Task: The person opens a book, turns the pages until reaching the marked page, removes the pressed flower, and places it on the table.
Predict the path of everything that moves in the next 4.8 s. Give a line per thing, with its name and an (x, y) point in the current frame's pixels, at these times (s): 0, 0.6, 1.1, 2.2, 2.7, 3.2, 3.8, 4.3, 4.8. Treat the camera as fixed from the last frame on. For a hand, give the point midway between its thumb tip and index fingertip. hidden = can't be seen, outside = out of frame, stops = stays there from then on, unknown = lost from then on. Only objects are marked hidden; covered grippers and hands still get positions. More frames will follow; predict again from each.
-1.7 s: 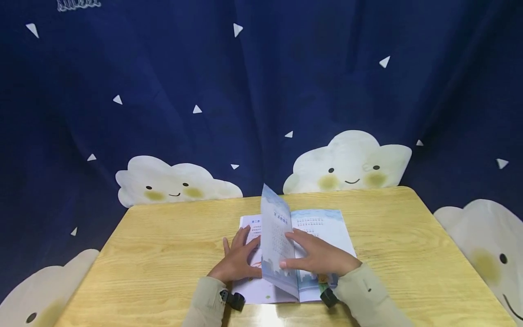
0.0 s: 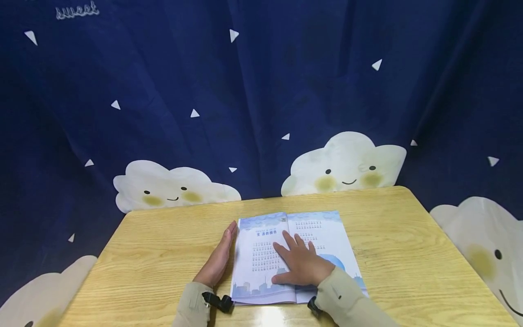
left hand: (236, 226) (260, 247) (262, 251) stops
right hand: (274, 262) (275, 260) (286, 244) (323, 232) stops

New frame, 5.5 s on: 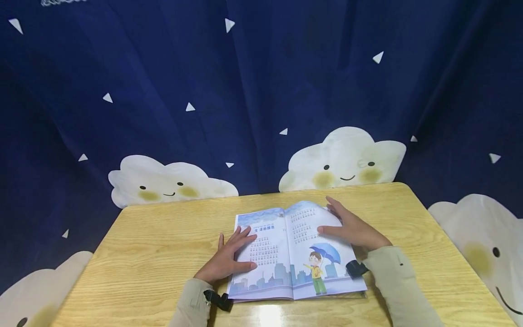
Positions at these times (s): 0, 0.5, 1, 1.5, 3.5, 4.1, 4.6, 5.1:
right hand: (325, 212) (333, 203) (338, 204) (337, 202) (277, 264) (276, 266) (276, 266) (285, 251)

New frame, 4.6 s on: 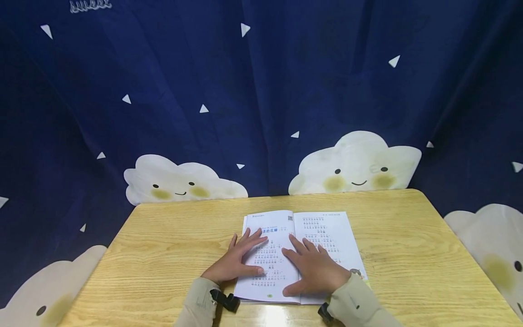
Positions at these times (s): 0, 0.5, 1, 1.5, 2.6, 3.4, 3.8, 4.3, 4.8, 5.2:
right hand: (284, 269) (293, 254) (328, 231) (328, 231) (329, 233) (328, 230) (328, 224) (336, 212) (346, 210) (346, 209)

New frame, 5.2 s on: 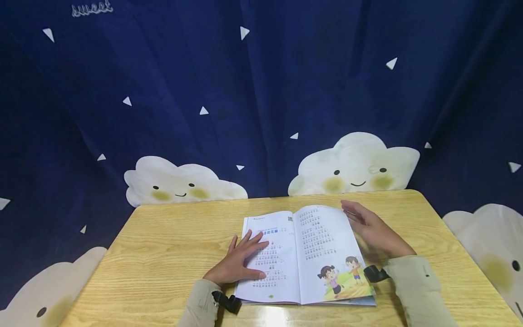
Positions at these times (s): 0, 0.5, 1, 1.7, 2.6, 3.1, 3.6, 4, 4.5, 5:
right hand: (345, 209) (340, 213) (315, 232) (297, 247) (287, 253) (284, 256) unknown

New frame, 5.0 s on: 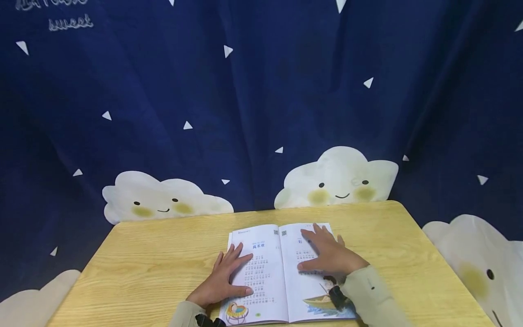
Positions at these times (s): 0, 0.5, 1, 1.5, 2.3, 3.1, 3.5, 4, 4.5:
right hand: (301, 247) (314, 245) unknown

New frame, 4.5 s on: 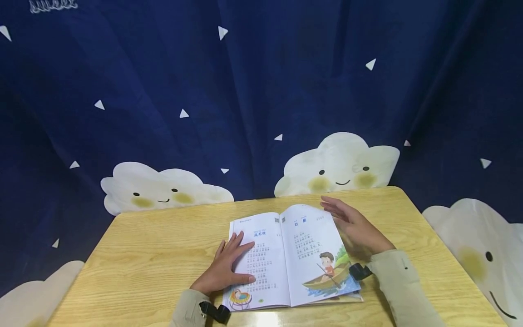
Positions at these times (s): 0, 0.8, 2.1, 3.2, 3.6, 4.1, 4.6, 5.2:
left hand: (257, 259) (257, 259) (226, 227) unknown
right hand: (329, 208) (308, 232) (272, 260) (266, 268) (266, 266) (293, 239) (314, 231) (316, 230)

